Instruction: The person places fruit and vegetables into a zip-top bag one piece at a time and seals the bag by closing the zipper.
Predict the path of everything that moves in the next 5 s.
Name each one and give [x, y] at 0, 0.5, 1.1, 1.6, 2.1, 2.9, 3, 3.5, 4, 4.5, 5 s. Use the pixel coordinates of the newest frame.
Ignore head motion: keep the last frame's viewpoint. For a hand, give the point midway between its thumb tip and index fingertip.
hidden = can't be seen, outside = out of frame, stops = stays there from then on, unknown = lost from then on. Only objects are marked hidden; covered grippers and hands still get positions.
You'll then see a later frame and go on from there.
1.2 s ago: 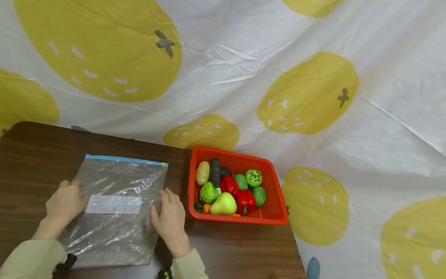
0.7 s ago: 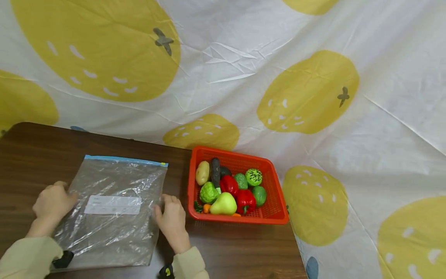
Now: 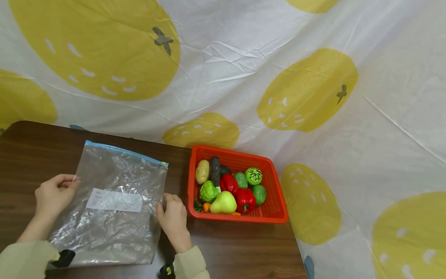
clear zip-top bag with blue zipper: [114, 204] [120, 194] [123, 232] [143, 221] [133, 217] [121, 196] [124, 198] [124, 195] [129, 198] [132, 192] [129, 182]
left hand: [85, 177] [94, 178] [105, 230] [119, 235] [132, 181] [123, 177] [119, 173] [139, 182] [134, 179] [131, 173] [142, 175]
right hand: [163, 194] [160, 185] [176, 182] [172, 170] [149, 171] [173, 196] [175, 199] [173, 198] [178, 202] [181, 201] [183, 197]

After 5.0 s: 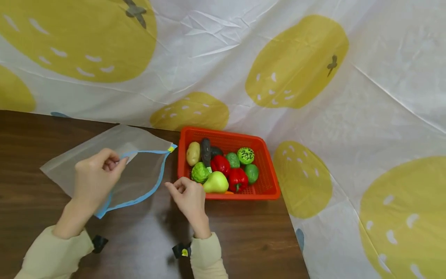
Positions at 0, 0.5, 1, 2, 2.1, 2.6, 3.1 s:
long dark eggplant with green stem: [206, 152] [206, 152] [205, 152] [213, 153] [211, 160] [188, 168] [135, 165]
right hand: [173, 181] [207, 166] [208, 169] [232, 150] [232, 149] [211, 147] [159, 158]

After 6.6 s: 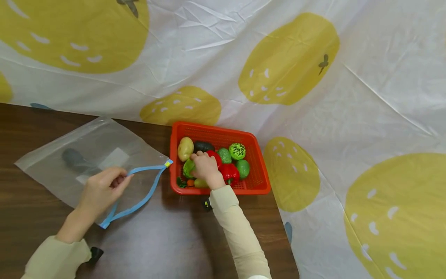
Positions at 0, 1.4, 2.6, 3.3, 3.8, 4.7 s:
clear zip-top bag with blue zipper: [96, 166] [97, 167] [100, 166] [106, 172] [112, 171] [119, 163]
bumpy green custard apple: [191, 168] [190, 168] [149, 183] hidden hidden [120, 147]
yellow-green pear: [201, 183] [201, 183] [201, 183] [201, 183] [201, 183] [209, 180]
left hand: [132, 174] [133, 174] [133, 169] [140, 174] [136, 165] [128, 140]
right hand: [190, 164] [192, 166] [153, 181] unknown

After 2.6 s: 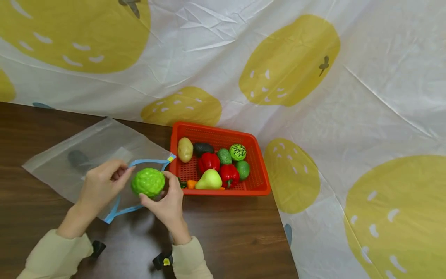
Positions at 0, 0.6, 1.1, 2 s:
clear zip-top bag with blue zipper: [100, 165] [106, 171] [112, 170] [119, 163]
bumpy green custard apple: [148, 183] hidden hidden [121, 146]
left hand: [134, 168] [140, 173] [136, 165] [128, 139]

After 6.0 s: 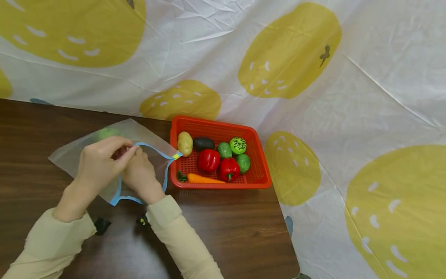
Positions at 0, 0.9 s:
right hand: [128, 158] [209, 147]

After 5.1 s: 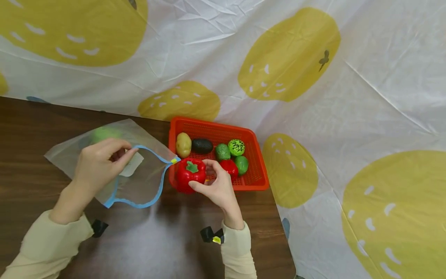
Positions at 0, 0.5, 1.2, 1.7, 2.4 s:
red bell pepper: [190, 175] [149, 182] [131, 175] [126, 176] [120, 177]
right hand: [195, 169] [158, 176] [129, 171] unknown

